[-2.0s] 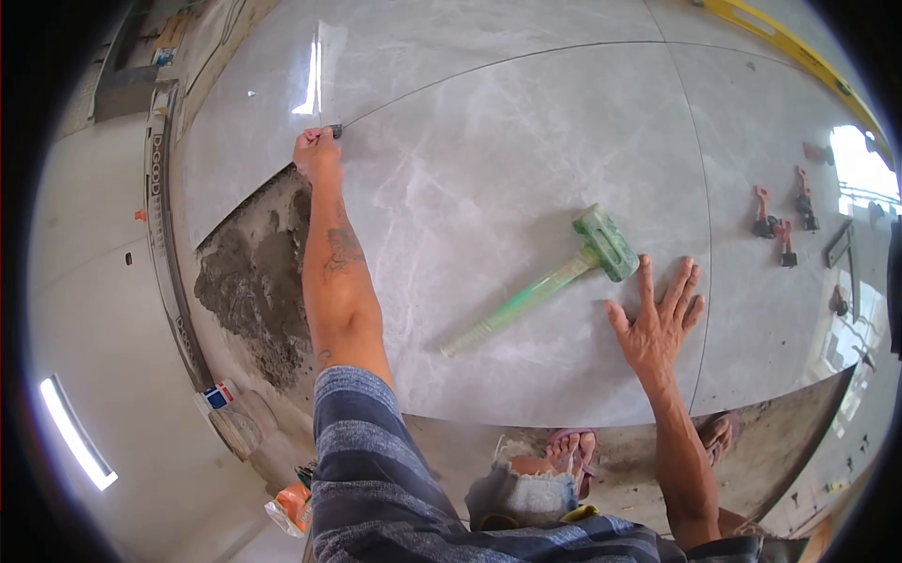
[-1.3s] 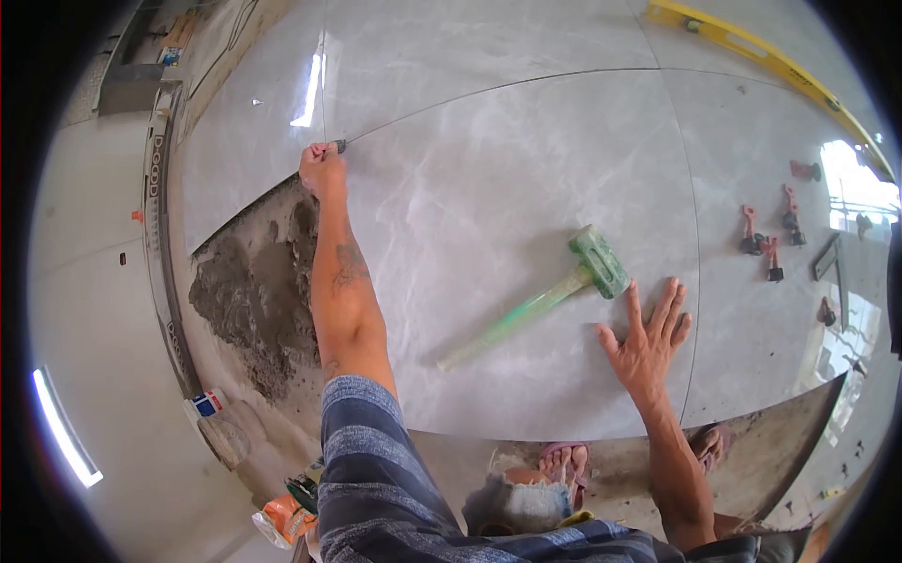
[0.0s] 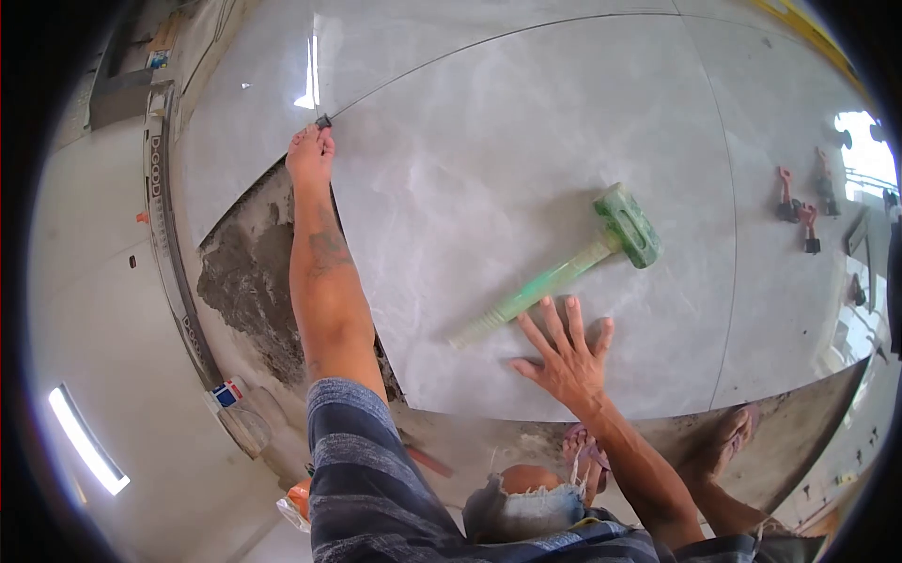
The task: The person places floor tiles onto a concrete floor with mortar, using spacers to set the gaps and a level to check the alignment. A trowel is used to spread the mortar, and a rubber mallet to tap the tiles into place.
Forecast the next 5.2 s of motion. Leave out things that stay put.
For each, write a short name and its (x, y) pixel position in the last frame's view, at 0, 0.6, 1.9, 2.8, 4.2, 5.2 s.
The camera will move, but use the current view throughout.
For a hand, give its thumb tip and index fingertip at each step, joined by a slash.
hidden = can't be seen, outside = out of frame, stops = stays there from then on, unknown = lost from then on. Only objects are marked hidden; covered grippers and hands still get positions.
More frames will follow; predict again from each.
red and black tile leveling spacer: (785, 196) (785, 196) (785, 196) (785, 196) (575, 17) (569, 13)
left hand: (316, 129)/(311, 132) (321, 115)/(317, 118) (313, 124)/(309, 129) (409, 147)/(398, 142) (590, 15)/(574, 5) (476, 139)/(420, 115)

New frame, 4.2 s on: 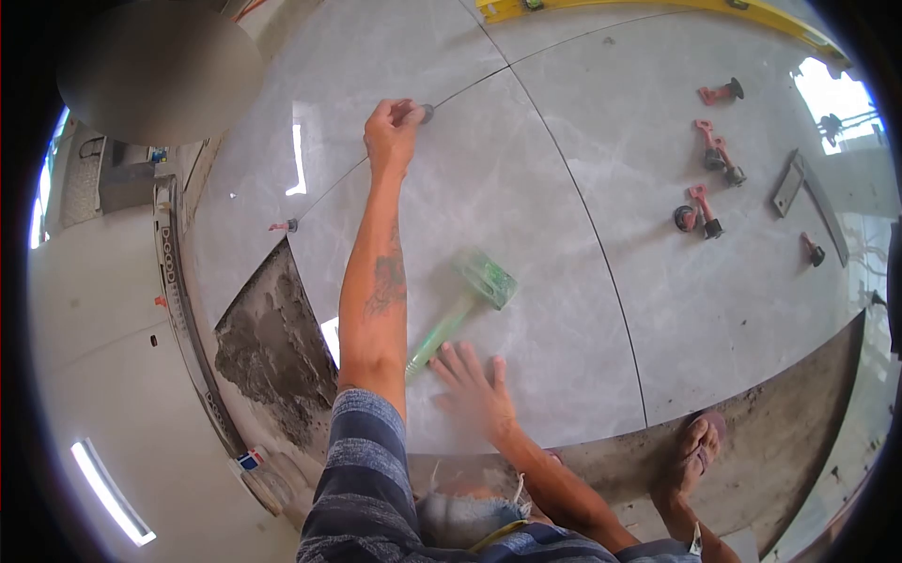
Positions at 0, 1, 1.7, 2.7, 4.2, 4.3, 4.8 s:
red and black tile leveling spacer: (686, 218) (686, 218) (683, 205) (538, 98) (543, 90) stops
left hand: (421, 110)/(411, 105) (374, 233)/(337, 223) (395, 206)/(357, 190) (395, 207)/(352, 191) unknown
right hand: (440, 396)/(436, 358) (735, 280)/(755, 254) (677, 222)/(685, 207) (521, 110)/(541, 112) (519, 99)/(536, 95) (528, 90)/(543, 89) (529, 92)/(545, 93)

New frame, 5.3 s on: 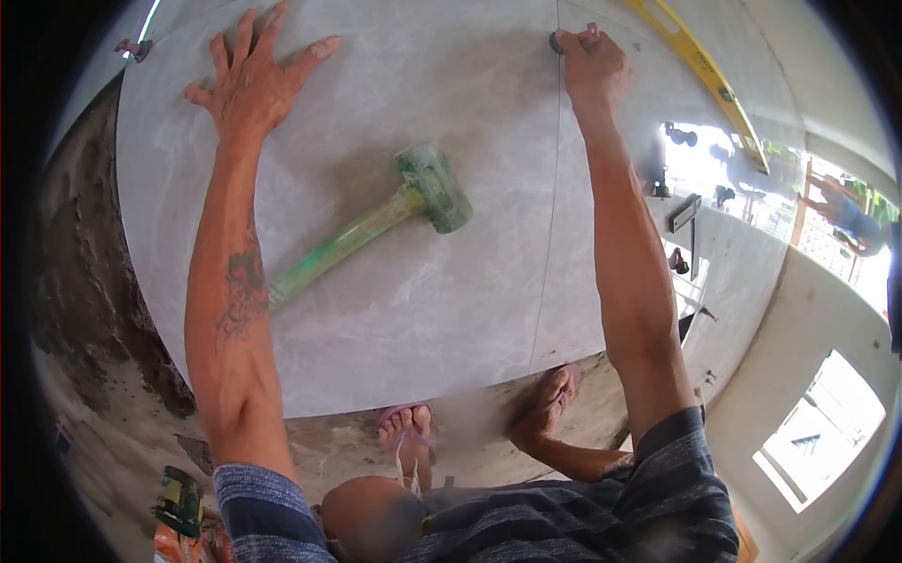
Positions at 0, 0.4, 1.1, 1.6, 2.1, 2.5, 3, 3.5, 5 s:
green rubber mallet: (386, 217) (386, 217) (386, 217) (386, 217) (386, 217) (386, 217) (386, 217) (386, 217) (229, 269)
red and black tile leveling spacer: hidden hidden (591, 292) (563, 340) (554, 346) (547, 348) stops
left hand: (324, 52)/(281, 7) (328, 45)/(284, 2) (288, 68)/(250, 33) (458, 356)/(439, 321) unknown
right hand: (563, 37)/(577, 49) (649, 130)/(671, 134) (588, 300)/(593, 286) (562, 346)/(560, 336) (547, 349)/(553, 346) (539, 349)/(543, 350) (536, 348)/(543, 351) (458, 412)/(477, 392) (416, 181)/(434, 98)

